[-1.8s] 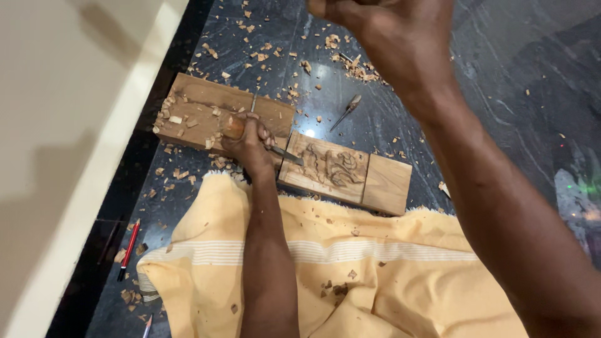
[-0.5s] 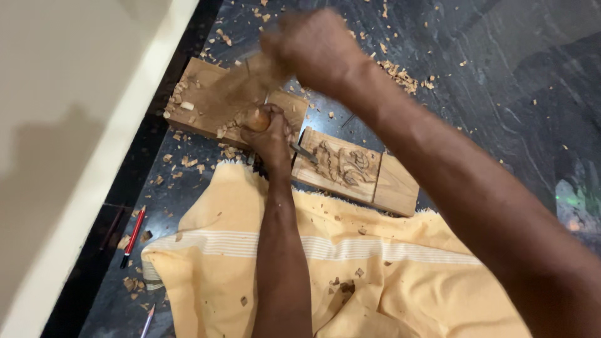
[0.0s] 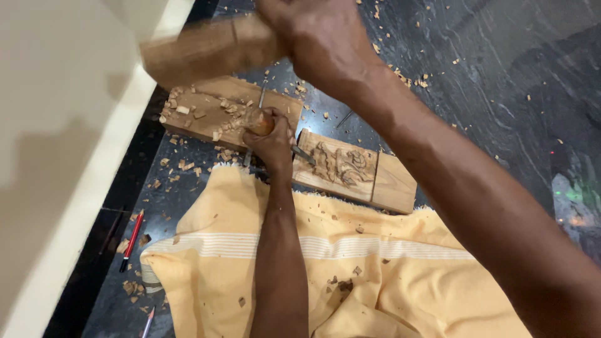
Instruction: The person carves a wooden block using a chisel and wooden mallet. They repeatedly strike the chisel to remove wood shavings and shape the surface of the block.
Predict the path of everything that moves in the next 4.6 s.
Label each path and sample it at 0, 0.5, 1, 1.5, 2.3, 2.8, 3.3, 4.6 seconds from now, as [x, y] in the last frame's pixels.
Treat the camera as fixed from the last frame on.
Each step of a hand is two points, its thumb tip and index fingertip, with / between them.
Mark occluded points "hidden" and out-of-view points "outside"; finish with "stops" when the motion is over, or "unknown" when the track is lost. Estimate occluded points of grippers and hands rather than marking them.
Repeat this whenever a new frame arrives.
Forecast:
flat wooden mallet: [218, 51] [242, 94] [252, 70] [269, 39] [420, 165] [421, 161] stops
left hand: [285, 114]/[273, 113] [283, 115]/[271, 117] [293, 118]/[282, 116] [278, 118]/[278, 116] [268, 105]/[268, 109] [279, 111]/[274, 111] [277, 116]/[273, 114] [268, 120]/[264, 119]
right hand: [279, 41]/[271, 21] [281, 60]/[275, 35] [305, 56]/[305, 41] [338, 47]/[336, 14] [397, 195]/[423, 189] [398, 192]/[424, 186] stops

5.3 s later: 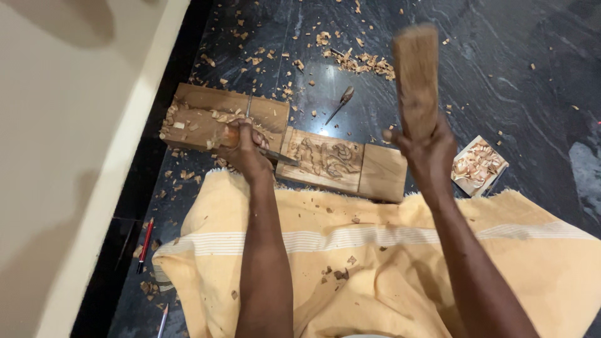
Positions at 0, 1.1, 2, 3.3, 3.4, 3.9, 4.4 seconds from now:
wooden-handled chisel: [259, 149] [254, 141] [261, 153] [265, 155] [269, 157] stops
flat wooden mallet: [417, 84] [220, 88] [186, 95] [211, 61] [230, 130] [183, 109] [225, 133]
left hand: [247, 123]/[238, 124] [265, 127]/[258, 122] [255, 133]/[250, 131] [262, 137]/[257, 136] stops
right hand: [388, 137]/[412, 123] [271, 78]/[264, 57] [255, 75]/[251, 74] [286, 89]/[282, 38] [261, 109]/[263, 92] [235, 81]/[233, 73] [266, 96]/[268, 91]

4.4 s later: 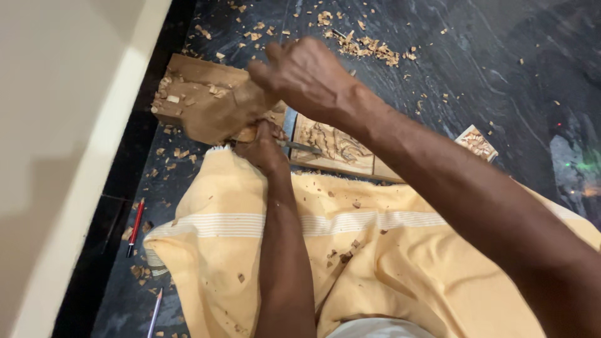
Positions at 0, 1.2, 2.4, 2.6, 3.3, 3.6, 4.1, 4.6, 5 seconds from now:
wooden-handled chisel: [276, 142] [281, 133] [275, 138] [280, 137] [293, 134] [294, 126] [343, 128] [244, 102] [260, 100]
flat wooden mallet: [230, 110] [247, 91] [271, 15] [276, 17] [268, 88] [294, 89] [351, 99] [423, 126] [413, 131]
left hand: [265, 117]/[259, 117] [274, 105]/[271, 109] [267, 115]/[262, 117] [271, 112]/[267, 114] [292, 110]/[289, 108] [308, 109]/[299, 104] [358, 115]/[347, 108] [211, 74]/[221, 84] [247, 61]/[242, 70]
right hand: [276, 74]/[279, 68] [290, 57]/[288, 43] [328, 40]/[348, 12] [328, 41]/[349, 13] [315, 58]/[312, 43] [342, 70]/[347, 56] [415, 96]/[420, 82] [401, 159]/[420, 149] [393, 167]/[418, 155]

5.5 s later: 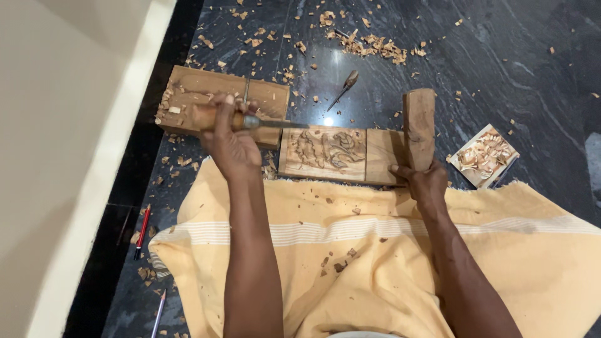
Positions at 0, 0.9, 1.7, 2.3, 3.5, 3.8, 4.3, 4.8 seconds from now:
wooden-handled chisel: [248, 120] [254, 139] [254, 124] [281, 112] [268, 124] [271, 116] [258, 136] [256, 136]
flat wooden mallet: [420, 130] [442, 119] [189, 20] [278, 76] [417, 59] [406, 39] [235, 53] [196, 80]
left hand: [230, 100]/[225, 100] [251, 117]/[243, 115] [259, 105]/[249, 99] [300, 99]/[292, 94] [275, 97]/[268, 101] [289, 101]/[284, 99] [270, 114]/[267, 119] [269, 124]/[254, 114]
right hand: [394, 166]/[408, 159] [404, 157]/[417, 151] [256, 41]/[254, 11] [339, 63]/[335, 43] [395, 103]/[434, 81] [372, 79]/[412, 31] [307, 67]/[303, 37] [269, 89]/[276, 43]

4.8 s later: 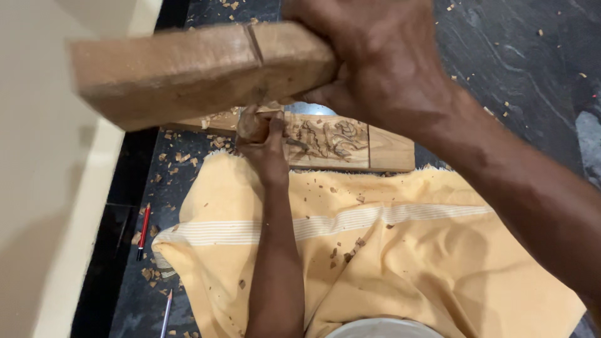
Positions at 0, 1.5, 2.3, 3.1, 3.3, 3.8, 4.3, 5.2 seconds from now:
wooden-handled chisel: [263, 131] [275, 132] [280, 159] [276, 164] [278, 169] [282, 159] [288, 146] [289, 150]
flat wooden mallet: [211, 73] [415, 31] [280, 137] [278, 143] [292, 149] [312, 153] [439, 94] [309, 102]
left hand: [276, 118]/[260, 107] [289, 116]/[283, 113] [292, 139]/[263, 139] [292, 147]/[259, 154] [296, 147]/[263, 151] [319, 141]/[303, 131] [300, 125]/[292, 124] [304, 130]/[288, 129]
right hand: [289, 81]/[302, 30] [371, 89]/[395, 28] [335, 112]/[338, 91] [337, 122]/[348, 96] [349, 119]/[351, 108] [373, 128]/[373, 117] [442, 125]/[483, 106] [382, 108]/[397, 77]

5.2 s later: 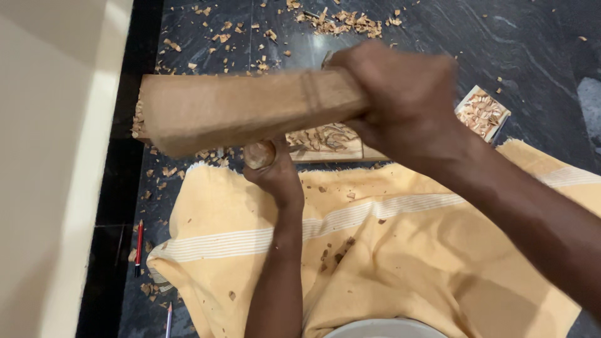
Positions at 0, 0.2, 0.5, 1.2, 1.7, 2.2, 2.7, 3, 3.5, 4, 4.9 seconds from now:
wooden-handled chisel: [264, 153] [271, 165] [270, 165] [267, 165] [264, 164] [283, 161] hidden hidden hidden [235, 111] [264, 110]
flat wooden mallet: [258, 108] [251, 140] [285, 182] [297, 192] [377, 120] [399, 126] [369, 143] [294, 153] [296, 152] [411, 105] [456, 117]
left hand: [276, 132]/[261, 132] [283, 143]/[273, 145] [303, 157]/[281, 146] [315, 156]/[288, 140] [277, 144]/[266, 144] [301, 142]/[292, 140] [310, 151]/[287, 141] [306, 149]/[269, 145] [285, 134]/[280, 127] [238, 81]/[234, 88] [272, 86]/[266, 90]
right hand: [337, 104]/[341, 72] [310, 108]/[309, 90] [332, 131]/[329, 123] [348, 142]/[346, 137] [411, 129]/[432, 109] [432, 132]/[460, 120] [417, 134]/[433, 117] [361, 127]/[359, 114] [361, 126]/[357, 119] [395, 152]/[427, 131] [415, 161]/[444, 137]

